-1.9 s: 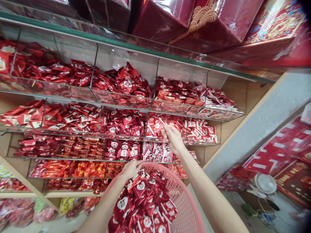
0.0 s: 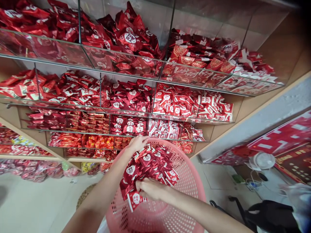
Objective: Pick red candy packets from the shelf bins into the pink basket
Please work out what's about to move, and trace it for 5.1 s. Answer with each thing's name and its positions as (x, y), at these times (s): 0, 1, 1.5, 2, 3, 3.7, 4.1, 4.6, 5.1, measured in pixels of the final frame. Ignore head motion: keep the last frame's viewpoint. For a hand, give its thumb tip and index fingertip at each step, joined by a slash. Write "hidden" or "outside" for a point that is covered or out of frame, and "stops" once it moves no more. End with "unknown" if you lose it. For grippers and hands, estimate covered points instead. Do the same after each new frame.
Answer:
pink plastic basket: (155, 191) (158, 181) (159, 180) (158, 184) (155, 187) (158, 184) (158, 181) stops
red and white candy packet: hidden hidden (178, 97) (159, 139) (147, 189) stops
right hand: (142, 194)/(139, 192) (175, 107)/(166, 102) (179, 103)/(174, 103) (168, 138)/(168, 141) (154, 188)/(154, 187) (161, 135)/(162, 141) (169, 109)/(171, 108) (166, 111)/(170, 108) (169, 105)/(176, 104)

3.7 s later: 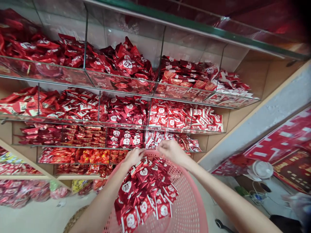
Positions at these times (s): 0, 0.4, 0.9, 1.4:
right hand: (158, 148)/(159, 154) (164, 122)/(166, 120) (162, 123)/(166, 121) (164, 119)/(171, 118)

